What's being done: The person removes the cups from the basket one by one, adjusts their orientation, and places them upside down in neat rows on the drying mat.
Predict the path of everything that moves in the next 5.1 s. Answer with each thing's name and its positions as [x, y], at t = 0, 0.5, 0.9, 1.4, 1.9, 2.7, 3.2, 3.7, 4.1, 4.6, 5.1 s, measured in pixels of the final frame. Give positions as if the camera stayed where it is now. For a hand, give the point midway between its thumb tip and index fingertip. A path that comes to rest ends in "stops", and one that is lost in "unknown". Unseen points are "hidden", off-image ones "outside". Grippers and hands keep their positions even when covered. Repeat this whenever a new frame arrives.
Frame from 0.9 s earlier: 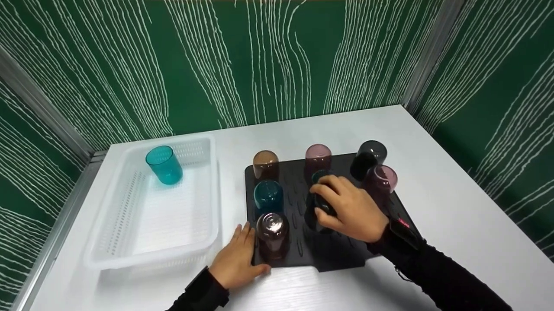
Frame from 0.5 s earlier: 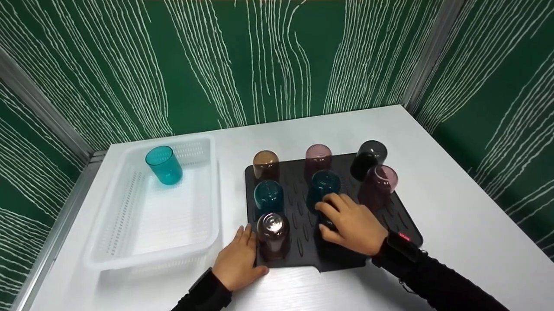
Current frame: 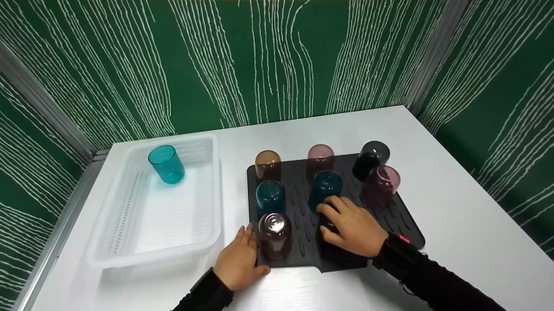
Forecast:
translucent teal cup: [167, 164] [167, 164] [167, 164] [167, 164] [167, 164] [167, 162] [166, 163] [165, 170] [173, 170] [181, 153] [205, 142]
left hand: [273, 251] [276, 244] [277, 229] [252, 195] [213, 159] [194, 160] [184, 161] [184, 176] [193, 174] [198, 157] [219, 153]
right hand: [330, 216] [331, 215] [325, 201] [290, 181] [246, 170] [228, 194] [227, 196] [227, 198] [229, 195] [231, 172] [247, 132]

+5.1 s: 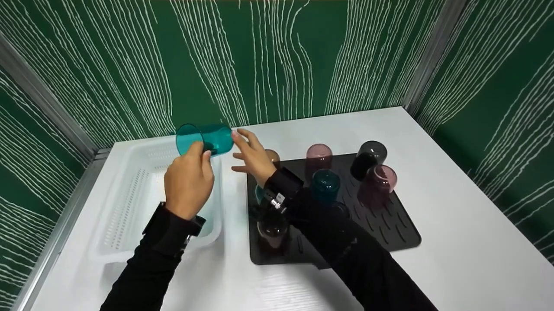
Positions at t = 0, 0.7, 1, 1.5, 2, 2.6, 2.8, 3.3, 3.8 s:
translucent teal cup: [205, 140] [244, 160] [255, 163] [291, 165] [362, 173] [381, 208] [384, 219] stops
left hand: [220, 151] [252, 170] [263, 178] [273, 188] [274, 214] [272, 236] [272, 240] [272, 244] [273, 245]
right hand: [247, 131] [266, 135] [277, 139] [311, 138] [376, 150] [390, 189] [392, 197] [392, 201] [390, 202]

